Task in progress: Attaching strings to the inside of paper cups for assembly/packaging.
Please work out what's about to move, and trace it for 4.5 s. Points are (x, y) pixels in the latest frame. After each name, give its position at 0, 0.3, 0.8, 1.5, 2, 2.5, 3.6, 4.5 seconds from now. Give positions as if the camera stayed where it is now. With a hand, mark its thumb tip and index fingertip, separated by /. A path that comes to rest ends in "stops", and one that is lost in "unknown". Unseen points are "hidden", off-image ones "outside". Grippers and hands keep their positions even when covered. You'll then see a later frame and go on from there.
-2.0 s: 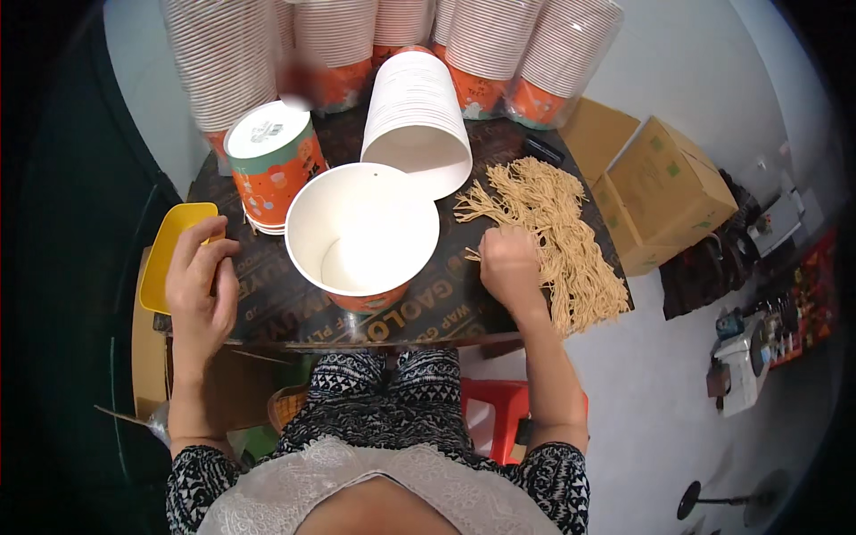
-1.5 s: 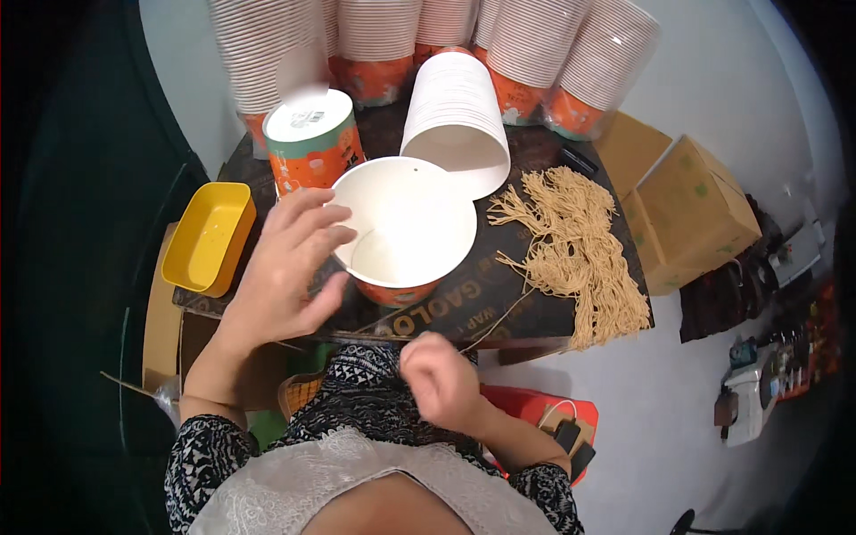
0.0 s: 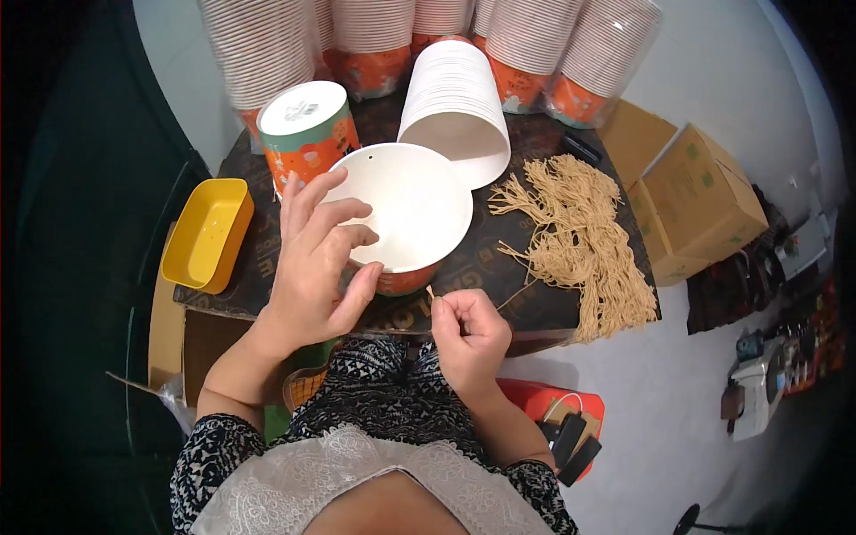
tan twine string: (499, 308) (501, 303) (501, 300) (501, 303) (494, 297) (476, 295) (449, 242) (455, 242)
left hand: (370, 266)/(363, 249) (358, 264)/(353, 258) (366, 247)/(362, 240) (417, 270)/(416, 268) (423, 242)/(417, 250) (443, 261)/(436, 259) (434, 255)/(432, 247) (425, 242)/(415, 237)
right hand: (433, 302)/(439, 308) (430, 290)/(435, 299) (430, 285)/(434, 294) (425, 277)/(430, 281) (436, 285)/(437, 274) (478, 258)/(465, 251) (457, 244)/(456, 226) (454, 263)/(451, 255)

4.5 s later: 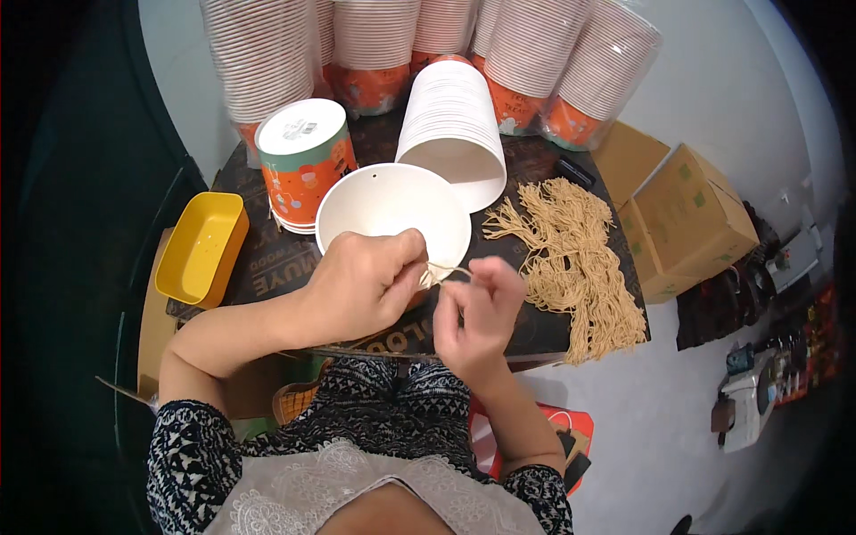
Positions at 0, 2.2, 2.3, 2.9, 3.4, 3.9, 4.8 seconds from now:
orange paper cup with white inside: (393, 231) (404, 239) (402, 238) (426, 298) (359, 233) (368, 235) (368, 235)
tan twine string: (451, 270) (455, 319) (458, 317) (503, 232) (439, 233) (432, 249) (409, 237)
left hand: (421, 271)/(411, 265) (409, 283)/(401, 274) (405, 286)/(393, 281) (333, 321)/(355, 306) (370, 299)/(377, 283) (443, 352)/(437, 339) (395, 338)/(385, 342)
right hand: (448, 290)/(447, 283) (476, 331)/(471, 336) (483, 321)/(479, 326) (521, 206)/(509, 214) (529, 253)/(513, 246) (518, 270)/(507, 266) (432, 320)/(439, 323)

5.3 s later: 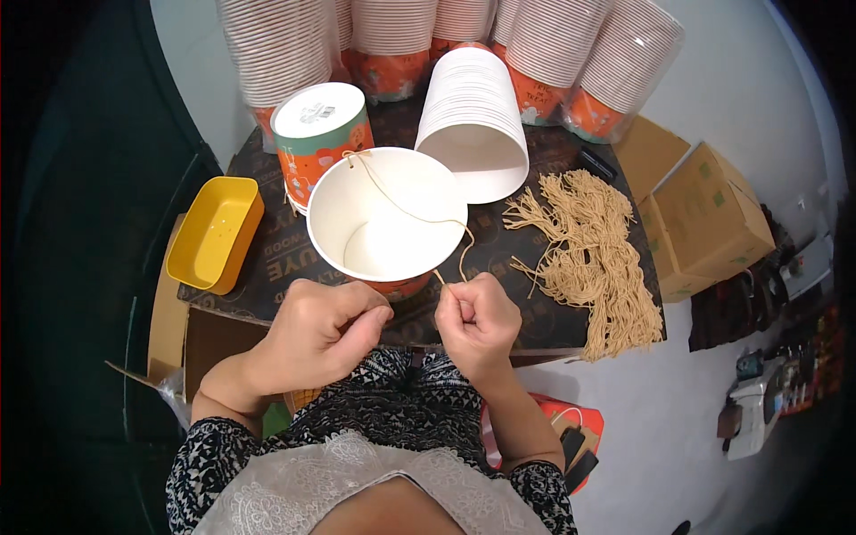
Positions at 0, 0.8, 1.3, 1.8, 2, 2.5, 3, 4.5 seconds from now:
tan twine string: (428, 221) (437, 221) (447, 224) (446, 227) (439, 228) (439, 226) (453, 229) (371, 180)
left hand: (381, 317)/(380, 321) (394, 251)/(403, 241) (415, 306)/(424, 291) (423, 278)/(403, 271) (417, 247)/(398, 237) (409, 254)/(420, 243) (427, 267)/(423, 266) (447, 266)/(450, 263)
right hand: (443, 289)/(452, 299) (439, 291)/(444, 289) (442, 301)/(443, 303) (440, 293)/(443, 292) (439, 287)/(444, 289) (441, 279)/(442, 286) (431, 278)/(440, 281) (457, 276)/(432, 208)

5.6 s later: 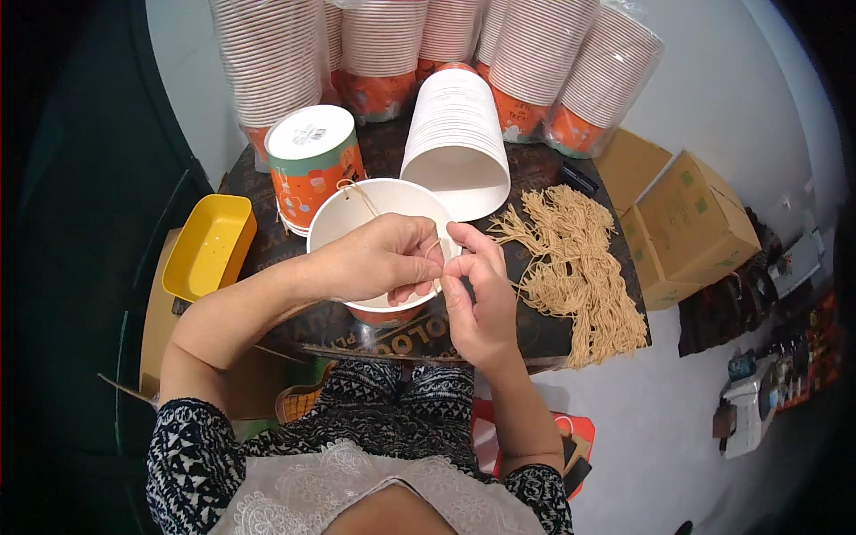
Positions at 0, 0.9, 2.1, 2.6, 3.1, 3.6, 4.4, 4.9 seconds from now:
tan twine string: (372, 207) (377, 216) (420, 274) (382, 216) (399, 253) (397, 249) (424, 248) (431, 253)
left hand: (434, 273)/(432, 274) (428, 286)/(427, 278) (415, 259)/(406, 259) (420, 285)/(419, 280) (398, 326)/(404, 315) (405, 302)/(403, 294) (384, 299)/(390, 305) (343, 292)/(342, 275)
right hand: (441, 276)/(447, 272) (445, 273)/(444, 264) (442, 315)/(443, 313) (428, 303)/(430, 298) (424, 296)/(433, 296) (416, 313)/(417, 309) (454, 291)/(449, 301) (450, 306)/(447, 318)

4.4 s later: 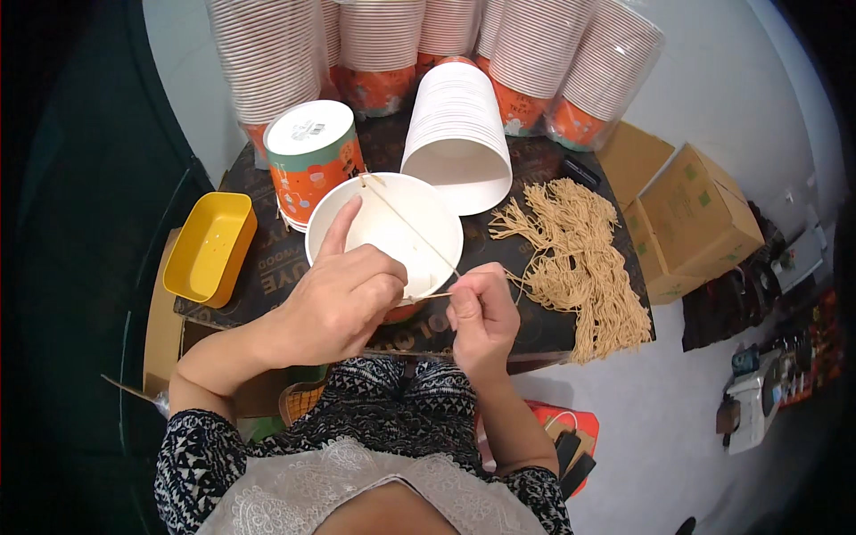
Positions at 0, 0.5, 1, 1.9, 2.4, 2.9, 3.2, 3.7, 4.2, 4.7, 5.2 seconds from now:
orange paper cup with white inside: (385, 245) (392, 247) (348, 259) (275, 108) (334, 129) (314, 149) stops
tan twine string: (427, 242) (433, 247) (426, 265) hidden hidden hidden hidden hidden hidden hidden hidden
orange paper cup with white inside: (457, 171) (457, 171) (457, 171) (457, 171) (457, 171) (457, 171) (457, 171) (455, 172) (456, 184) (455, 234) (410, 250)
left hand: (386, 294)/(392, 300) (345, 287)/(343, 270) (266, 228)/(259, 237) (348, 111)/(337, 101) (386, 176)/(375, 164) (386, 222)/(377, 215) (405, 181)/(391, 172) (403, 177)/(393, 179) (399, 187)/(395, 185) (386, 233)/(395, 190) (426, 334)/(398, 210)
right hand: (457, 285)/(452, 295) (453, 300)/(450, 313) (447, 336)/(437, 324) (469, 307)/(459, 302) (454, 315)/(445, 309) (468, 287)/(465, 278) (505, 205)/(519, 194) (501, 188)/(510, 191) (502, 204)/(508, 212) (513, 242)/(499, 261) (469, 245)/(460, 256)

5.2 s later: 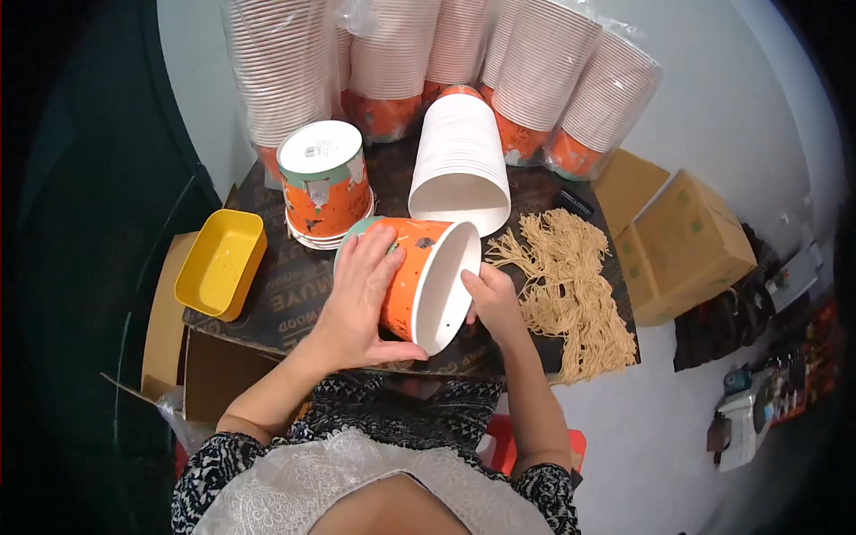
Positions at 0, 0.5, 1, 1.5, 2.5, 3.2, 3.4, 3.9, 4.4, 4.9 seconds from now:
orange paper cup with white inside: (412, 281) (394, 275) (411, 272) (402, 270) (411, 261) (408, 261) (406, 261) (382, 268) stops
tan twine string: hidden hidden hidden hidden hidden hidden hidden hidden (500, 302) (484, 338)
left hand: (424, 355)/(403, 246) (430, 345)/(410, 269) (425, 340)/(419, 295) (413, 320)/(416, 294) (408, 318)/(408, 304) (339, 290)/(336, 283) (223, 251)/(219, 247) (197, 258)/(194, 253) (198, 232)/(195, 214) (274, 284)/(294, 260)
right hand: (465, 273)/(457, 282) (463, 286)/(455, 278) (446, 315)/(439, 305) (443, 320)/(436, 308) (416, 325)/(420, 311) (426, 323)/(427, 316) (423, 327)/(418, 314) (414, 339)/(410, 319) (519, 323)/(514, 318) (414, 385)/(414, 379)

